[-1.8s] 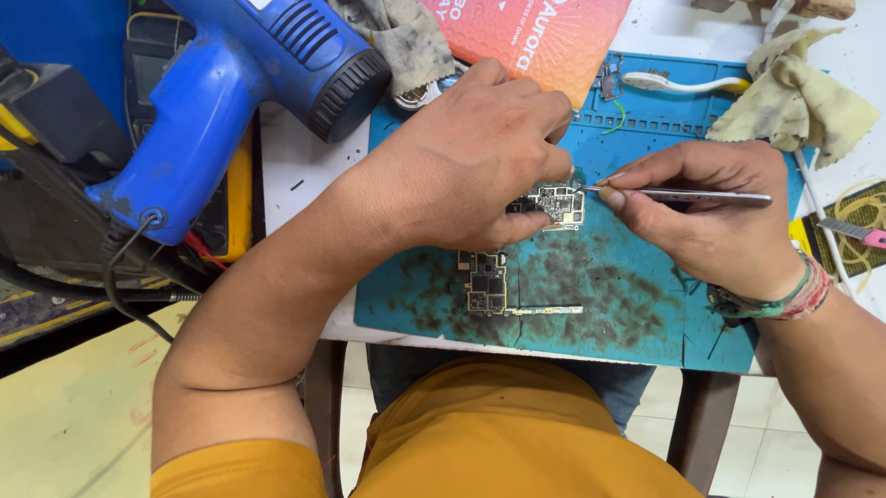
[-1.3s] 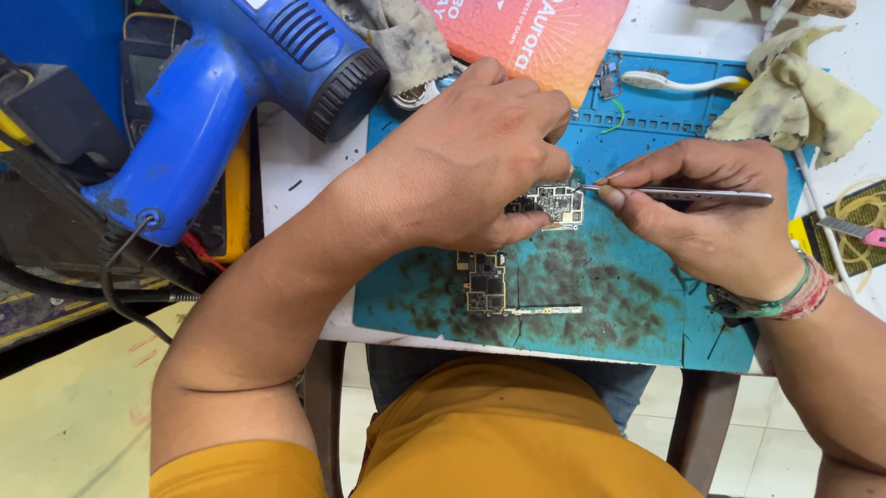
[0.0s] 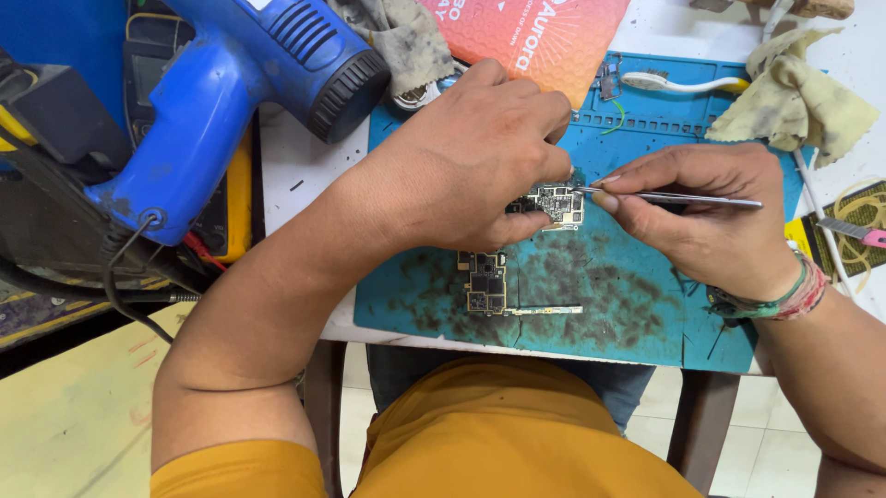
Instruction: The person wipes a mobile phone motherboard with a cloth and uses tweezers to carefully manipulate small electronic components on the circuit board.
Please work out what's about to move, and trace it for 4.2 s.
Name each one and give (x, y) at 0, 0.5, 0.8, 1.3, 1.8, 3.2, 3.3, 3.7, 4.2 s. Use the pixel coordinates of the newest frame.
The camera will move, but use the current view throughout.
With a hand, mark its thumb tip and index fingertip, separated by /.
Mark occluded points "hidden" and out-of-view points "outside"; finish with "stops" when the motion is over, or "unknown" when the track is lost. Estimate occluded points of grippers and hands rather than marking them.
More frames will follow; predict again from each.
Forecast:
metal tweezers: (670, 196) (672, 199) (677, 198) (683, 197) (691, 191) (671, 204) (673, 203) (678, 195) (674, 202)
left hand: (539, 228)/(545, 182) (539, 229)/(545, 182) (540, 229)/(547, 182) (557, 233)/(577, 166) (546, 231)/(565, 158) (539, 248)/(558, 168) stops
right hand: (617, 206)/(616, 188) (621, 206)/(619, 189) (621, 204)/(621, 189) (623, 200)/(628, 188) (630, 193)/(635, 179) (622, 202)/(618, 185) (620, 201)/(619, 184) (628, 190)/(628, 176) (619, 198)/(621, 182)

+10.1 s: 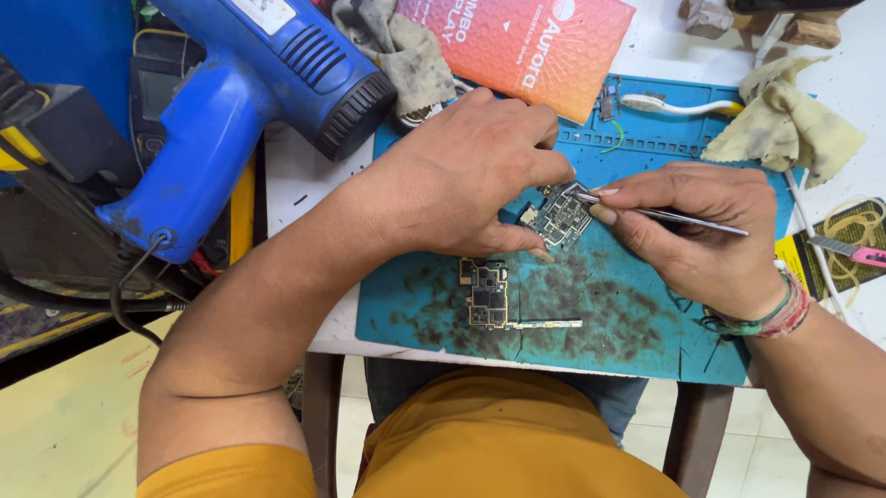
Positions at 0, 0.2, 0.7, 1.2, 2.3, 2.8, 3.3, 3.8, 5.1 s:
metal tweezers: (662, 214) (664, 215) (660, 218) (663, 216) (666, 213) (671, 202) (691, 191) (685, 201) (679, 215)
right hand: (614, 213)/(611, 196) (613, 211)/(611, 197) (615, 213)/(611, 197) (615, 212)/(611, 196) (611, 207)/(616, 193) (620, 200)/(619, 187) (634, 190)/(634, 177) (632, 206)/(636, 185) (623, 215)/(620, 203)

